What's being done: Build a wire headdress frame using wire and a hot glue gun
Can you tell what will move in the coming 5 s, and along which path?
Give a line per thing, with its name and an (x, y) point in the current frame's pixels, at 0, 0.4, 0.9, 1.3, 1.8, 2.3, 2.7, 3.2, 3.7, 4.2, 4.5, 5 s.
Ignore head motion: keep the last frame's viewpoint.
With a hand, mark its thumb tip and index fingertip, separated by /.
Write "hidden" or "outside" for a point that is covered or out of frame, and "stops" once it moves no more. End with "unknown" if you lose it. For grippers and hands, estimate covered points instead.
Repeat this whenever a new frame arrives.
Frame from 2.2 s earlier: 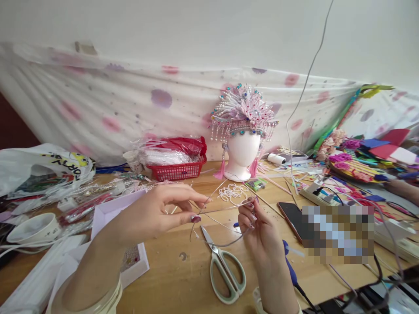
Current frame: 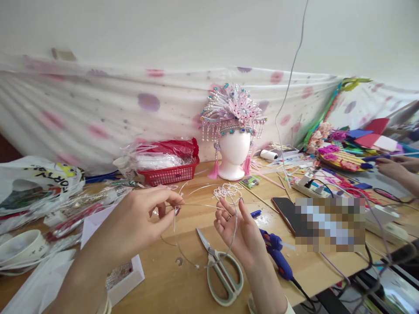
silver wire headdress frame: (206, 222) (198, 227) (197, 244) (202, 246) (201, 248) (195, 243) (189, 229) (180, 191) (196, 206) (202, 214) (198, 221) (196, 209)
left hand: (173, 208)/(182, 207) (181, 207)/(185, 209) (189, 218)/(193, 220) (189, 220)/(198, 212) (192, 220)/(205, 214) (189, 216)/(202, 215) (179, 205)/(196, 201) (179, 198)/(199, 191) (179, 196)/(194, 197) (182, 192)/(186, 178) (183, 195)/(184, 188) (175, 195)/(176, 187)
right hand: (236, 199)/(223, 200) (225, 205)/(220, 208) (221, 210)/(219, 212) (225, 209)/(223, 213) (224, 210)/(223, 213) (231, 211)/(226, 212) (233, 210)/(230, 211) (223, 217)/(221, 219) (226, 221)/(225, 227) (237, 225)/(223, 228) (234, 227)/(214, 231) (235, 219)/(225, 234)

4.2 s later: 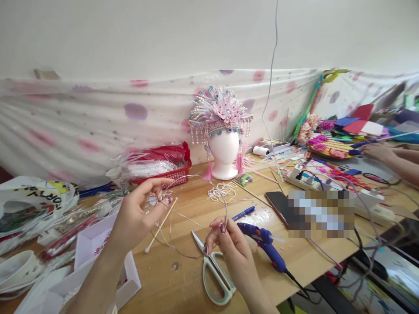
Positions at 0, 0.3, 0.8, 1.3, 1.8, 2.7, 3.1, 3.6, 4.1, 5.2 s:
silver wire headdress frame: (189, 216) (186, 224) (185, 213) (181, 217) (178, 217) (189, 221) (190, 218) (181, 217) (184, 227) (183, 216)
left hand: (167, 197)/(171, 183) (169, 200)/(172, 193) (164, 201)/(165, 192) (161, 207)/(153, 201) (156, 221)/(146, 219) (164, 242)/(157, 244) (177, 257)/(178, 255) (164, 228)/(167, 224) (175, 228)/(171, 223) (158, 225)/(163, 234)

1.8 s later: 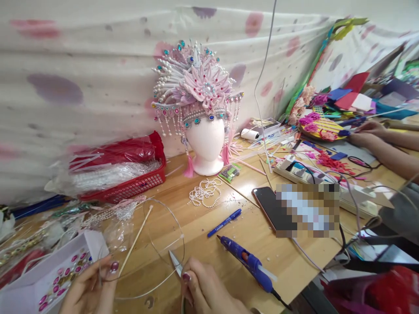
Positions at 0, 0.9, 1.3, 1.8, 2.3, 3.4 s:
silver wire headdress frame: (144, 249) (156, 261) (154, 265) (138, 273) (142, 287) (144, 263)
left hand: (112, 263)/(98, 260) (123, 294)/(117, 291) outside (109, 301)/(120, 281) (129, 292)/(126, 279) (100, 296)/(113, 301)
right hand: (187, 276)/(181, 289) (196, 290)/(196, 307) (190, 249)/(180, 247) (181, 265)/(167, 266) (178, 276)/(153, 286) (279, 269)/(269, 252)

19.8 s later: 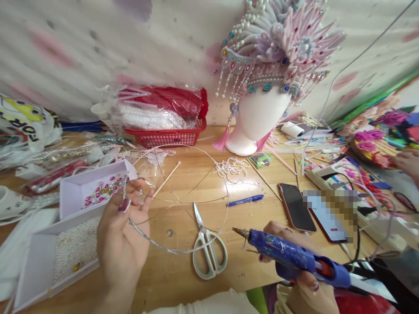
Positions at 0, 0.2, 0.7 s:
silver wire headdress frame: (177, 201) (177, 200) (179, 212)
blue hot glue gun: (293, 256) (295, 250) (264, 227)
left hand: (133, 200)/(134, 207) (133, 198)/(134, 207) (134, 214)/(132, 222)
right hand: (318, 289)/(262, 259) (308, 281)/(270, 256) (252, 233)/(253, 230)

